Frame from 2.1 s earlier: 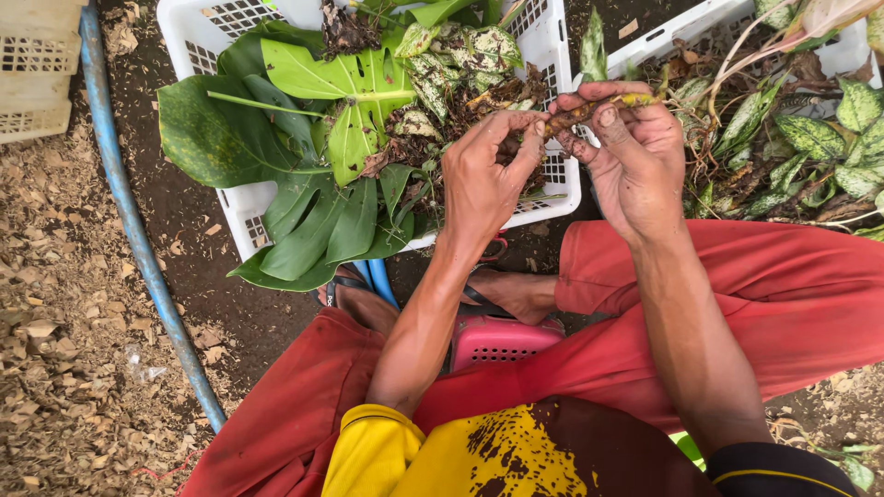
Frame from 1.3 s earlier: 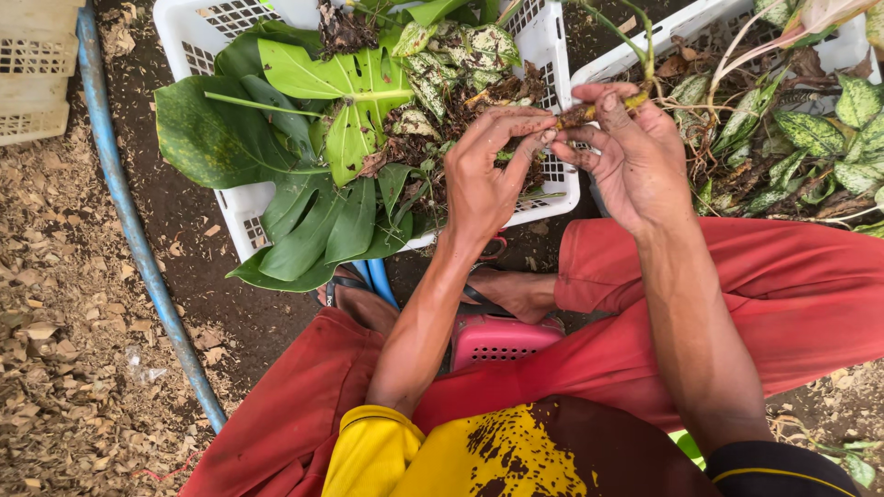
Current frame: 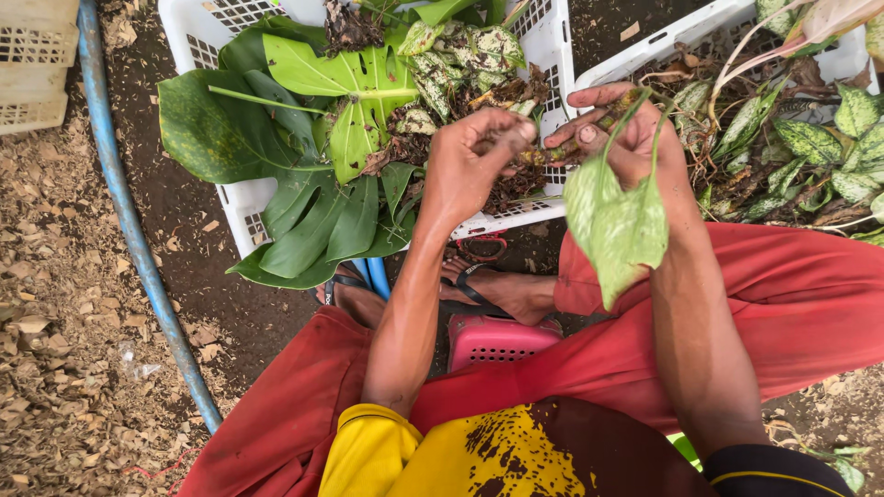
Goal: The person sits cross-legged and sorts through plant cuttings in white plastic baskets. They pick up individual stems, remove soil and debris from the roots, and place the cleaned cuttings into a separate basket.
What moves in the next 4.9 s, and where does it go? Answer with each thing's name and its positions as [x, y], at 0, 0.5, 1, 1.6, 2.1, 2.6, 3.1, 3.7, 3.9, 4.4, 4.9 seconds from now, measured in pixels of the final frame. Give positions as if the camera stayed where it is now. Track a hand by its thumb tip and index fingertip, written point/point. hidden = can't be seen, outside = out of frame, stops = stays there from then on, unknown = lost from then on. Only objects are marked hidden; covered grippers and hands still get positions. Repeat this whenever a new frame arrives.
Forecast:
green-leaf cutting with thick yellow-brown stem: [633, 101] [633, 101] [636, 101] [610, 98] [618, 94] [622, 97] [635, 101] [623, 104] [628, 103] [619, 99] [609, 101]
left hand: [530, 131]/[532, 128] [523, 140]/[535, 128] [533, 151]/[535, 131] [516, 138]/[533, 145] [539, 156]/[544, 122] [520, 134]/[518, 123] [546, 141]/[544, 120] [539, 139]/[538, 123] [536, 135]/[532, 120] [541, 137]/[536, 129] [549, 143]/[547, 132]
right hand: [582, 128]/[582, 107] [607, 105]/[597, 94] [614, 101]/[603, 91] [600, 110]/[574, 102] [610, 106]/[582, 94] [595, 109]/[587, 94] [596, 115]/[592, 113] [577, 127]/[576, 122] [590, 116]/[583, 115] stops

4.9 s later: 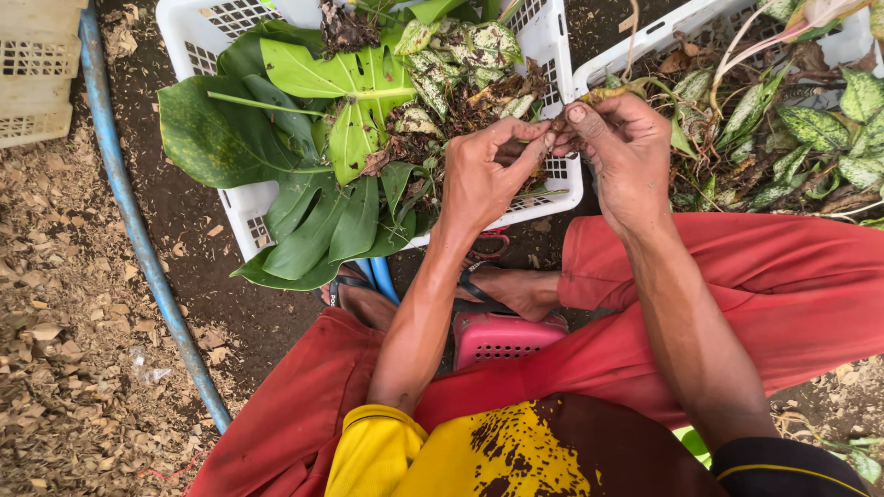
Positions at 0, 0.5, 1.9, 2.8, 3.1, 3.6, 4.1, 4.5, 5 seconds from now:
green-leaf cutting with thick yellow-brown stem: [604, 94] [599, 98] [540, 85] [554, 88] [563, 100] [558, 100] [541, 97] [569, 96] [570, 127]
left hand: [544, 138]/[542, 127] [545, 139]/[536, 126] [550, 141]/[534, 96] [543, 136]/[536, 104] [549, 140]/[548, 112] [552, 148]/[551, 112] [559, 147]/[556, 101] [537, 143]/[541, 112] [500, 161]/[496, 139]
right hand: [579, 110]/[576, 113] [581, 110]/[577, 115] [563, 128]/[561, 125] [555, 126]/[564, 123] [568, 120]/[571, 120] [571, 112]/[576, 123] [585, 110]/[581, 121] [567, 135]/[581, 101] [569, 120]/[560, 114]

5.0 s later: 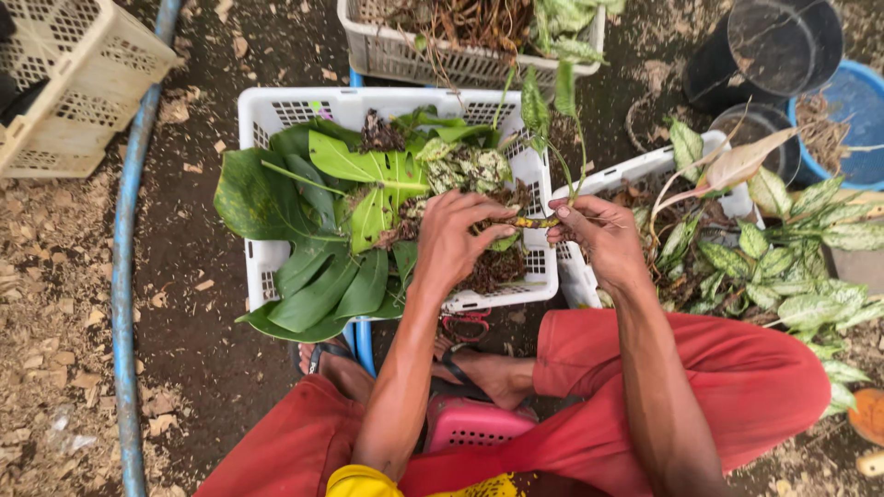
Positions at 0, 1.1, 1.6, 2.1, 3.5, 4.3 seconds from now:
pink-leaf cutting: [696, 191] [696, 191] [648, 197] [634, 191] [574, 99] [532, 132]
left hand: [510, 232]/[508, 214] [510, 204]/[515, 193] [548, 204]/[555, 194] [622, 215]/[632, 208] [570, 183]/[582, 169] [508, 171]/[519, 176]
right hand: [561, 209]/[554, 204] [648, 235]/[651, 228] [663, 240]/[658, 242] [644, 279]/[643, 279] [577, 195]/[589, 187] [576, 199]/[576, 198]

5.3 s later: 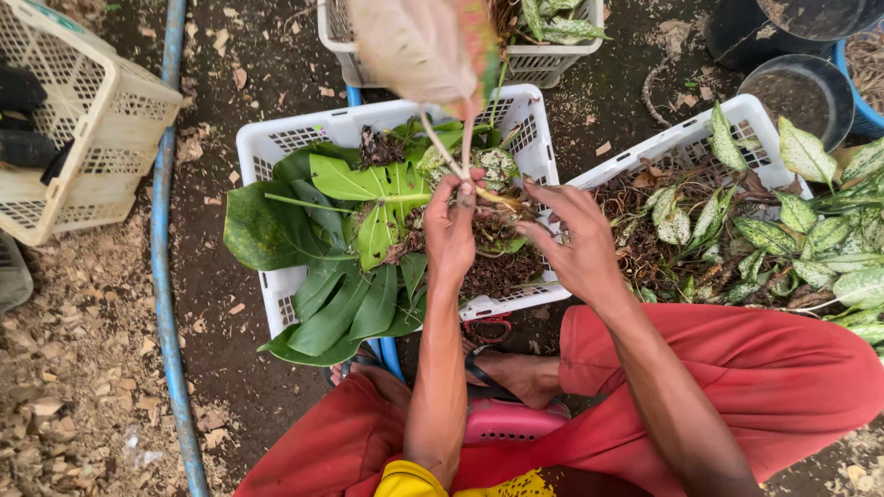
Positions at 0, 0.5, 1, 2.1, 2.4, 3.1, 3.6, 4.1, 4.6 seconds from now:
pink-leaf cutting: [449, 131] [537, 48] hidden hidden hidden hidden hidden hidden hidden
speckled-leaf cutting with long brown root: hidden hidden hidden [874, 165] [651, 176] [535, 178] [494, 203] [501, 206] [505, 204]
left hand: [471, 184]/[483, 175] [479, 187]/[491, 176] [491, 182]/[504, 173] [570, 195]/[582, 183] [607, 212]/[613, 164] [518, 239]/[515, 195] [474, 193]/[486, 177] [494, 207]/[505, 207] [498, 197]/[514, 188]
right hand: [527, 225]/[532, 192] [543, 65]/[540, 56] unknown

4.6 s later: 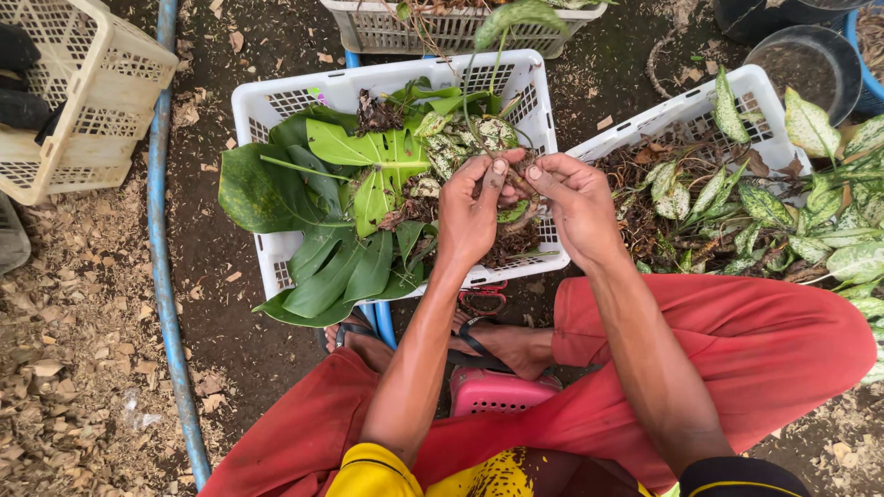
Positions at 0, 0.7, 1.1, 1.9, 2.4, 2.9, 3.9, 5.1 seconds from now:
speckled-leaf cutting with long brown root: [508, 171] [515, 175] [525, 169] [529, 163] [502, 172] [499, 172] [511, 170] [509, 168]
left hand: [501, 164]/[517, 155] [510, 178]/[514, 169] [521, 180]/[524, 163] [526, 184]/[523, 163] [489, 167]/[496, 161] [481, 165]/[493, 160] [502, 174]/[509, 177] [507, 175]/[505, 174]
right hand: [534, 172]/[530, 168] [537, 190]/[533, 180] [541, 179]/[537, 172] [538, 172]/[533, 165] [517, 192]/[516, 178] stops

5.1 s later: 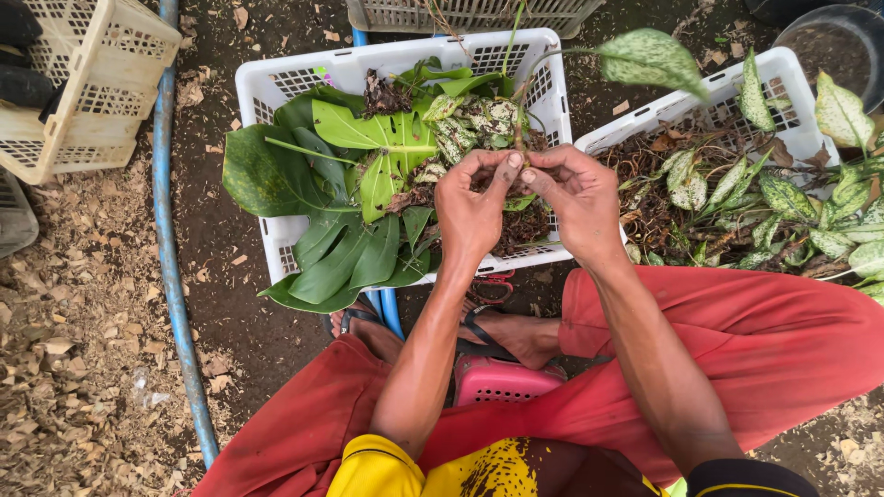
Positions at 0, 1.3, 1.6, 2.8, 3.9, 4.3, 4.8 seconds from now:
speckled-leaf cutting with long brown root: [521, 152] [505, 150] [503, 149] [522, 174] [519, 167] [521, 158] [527, 144]
left hand: [518, 159]/[516, 158] [488, 150]/[491, 140] [489, 154]/[483, 132] [511, 164]/[517, 149] [509, 163]/[514, 149] [507, 158]/[514, 145] [515, 159]/[526, 157]
right hand: [526, 176]/[528, 163] [521, 173]/[524, 173] [502, 184]/[514, 167] [531, 172]/[530, 168] [522, 173]/[518, 167] [530, 161]/[526, 158] [522, 173]/[522, 168]

